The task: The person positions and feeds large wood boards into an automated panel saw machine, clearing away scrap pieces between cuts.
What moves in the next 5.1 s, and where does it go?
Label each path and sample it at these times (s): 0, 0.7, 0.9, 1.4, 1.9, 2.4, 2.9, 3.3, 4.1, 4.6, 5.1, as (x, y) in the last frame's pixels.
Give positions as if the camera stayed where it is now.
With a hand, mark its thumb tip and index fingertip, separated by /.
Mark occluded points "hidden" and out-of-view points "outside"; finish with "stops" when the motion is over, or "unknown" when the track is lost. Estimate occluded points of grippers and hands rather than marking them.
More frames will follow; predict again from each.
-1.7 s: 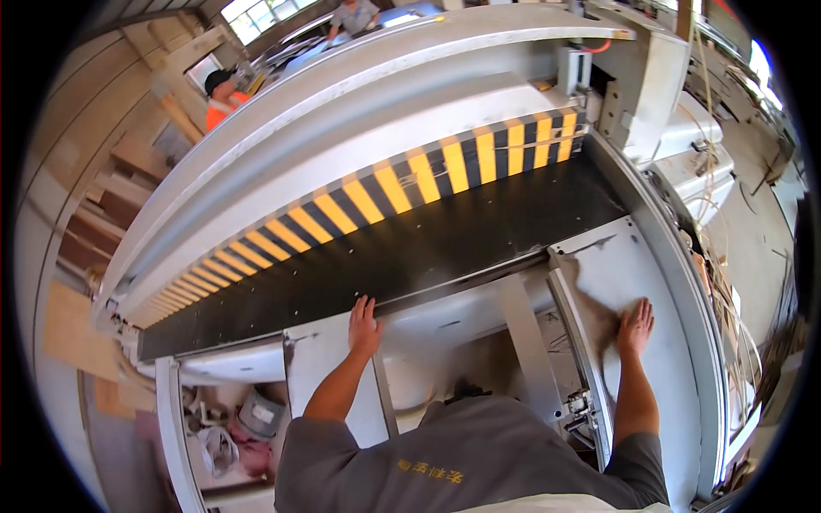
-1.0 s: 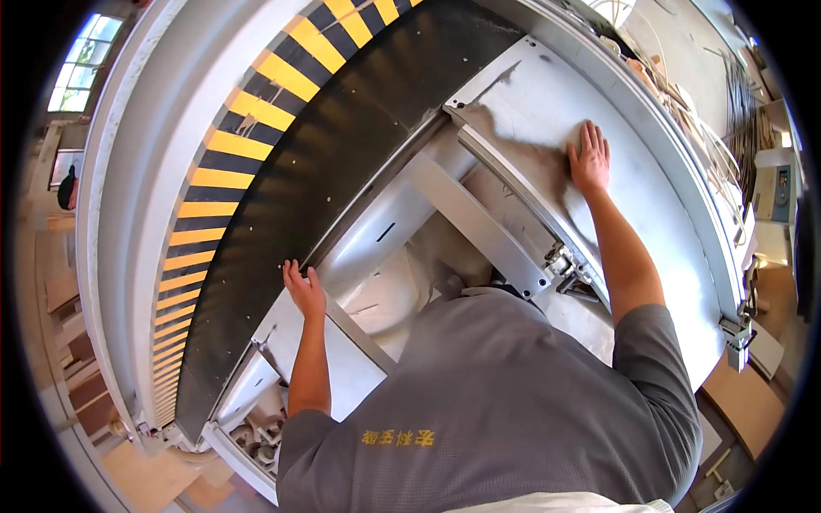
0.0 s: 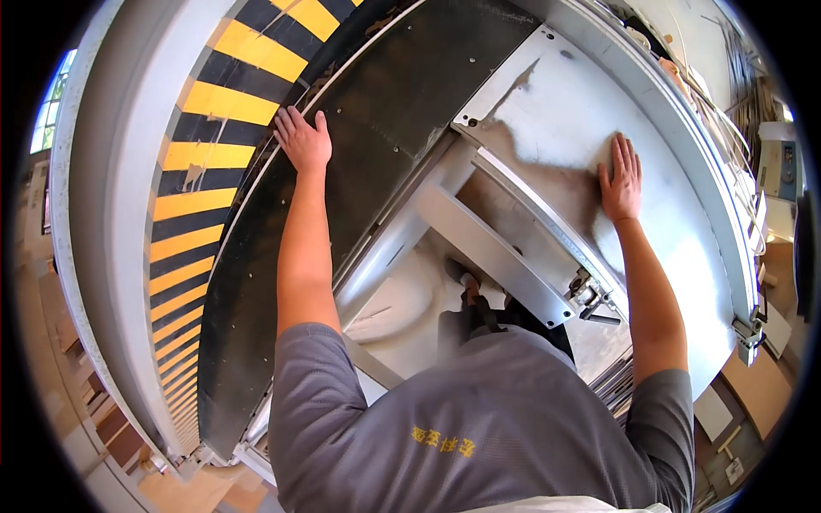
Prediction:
long thin dark offcut strip: (293, 118) (419, 333) (449, 393) (530, 411) (762, 266) hidden hidden hidden hidden hidden hidden
large dark TRX-printed plywood board: hidden (225, 359) (225, 359) hidden hidden hidden hidden hidden (252, 295) (270, 276) (254, 352)
left hand: (322, 113)/(294, 103) (464, 300)/(446, 291) (480, 367)/(461, 357) (637, 468)/(666, 463) (723, 384)/(733, 381) (656, 321)/(673, 303) (450, 296)/(432, 277) (380, 201)/(349, 182) (270, 231)/(252, 243) (293, 359)/(279, 364) (280, 319)/(264, 322)
right hand: (606, 164)/(618, 136) (587, 163)/(588, 139) (592, 202)/(588, 175) (614, 331)/(619, 318) (614, 380)/(617, 378) unknown

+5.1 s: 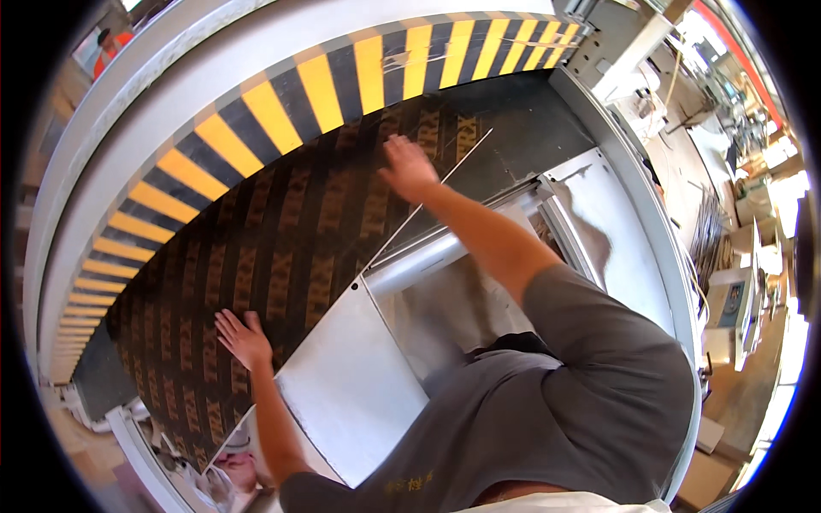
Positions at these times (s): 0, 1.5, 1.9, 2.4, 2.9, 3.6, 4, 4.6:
large dark TRX-printed plywood board: (276, 263) (336, 223) (345, 201) (360, 171) (333, 166) (319, 164) (313, 163) (319, 158)
left hand: (237, 323)/(213, 319) (308, 313)/(278, 296) (363, 292)/(340, 256) (376, 224)/(357, 193) (357, 188)/(343, 163) (338, 161)/(325, 142) (337, 151)/(318, 142) (337, 145)/(316, 144)
right hand: (380, 176)/(386, 146) (466, 231)/(477, 201) (524, 207)/(532, 194) (563, 218)/(578, 210) (564, 221)/(580, 211) (565, 224)/(581, 214) unknown

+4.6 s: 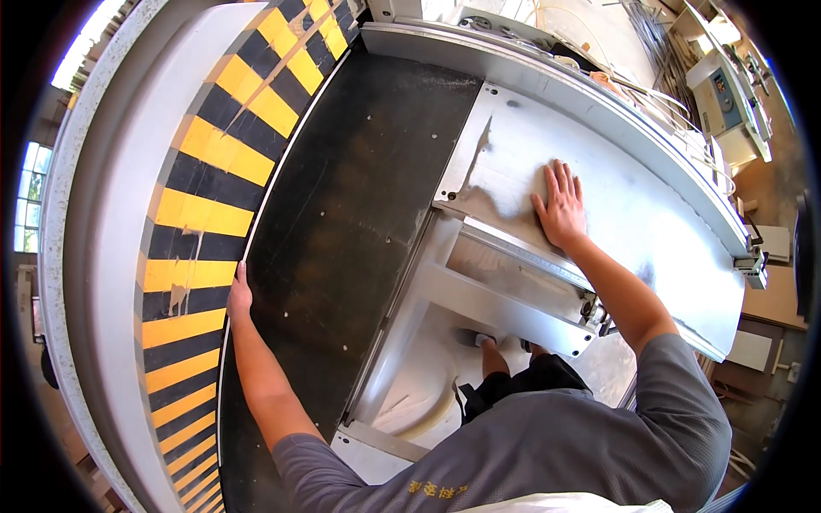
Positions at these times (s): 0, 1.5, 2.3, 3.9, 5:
large dark TRX-printed plywood board: (249, 235) (216, 277) (216, 277) hidden hidden
left hand: (245, 260)/(230, 264) (348, 442)/(326, 446) (367, 442)/(347, 455) stops

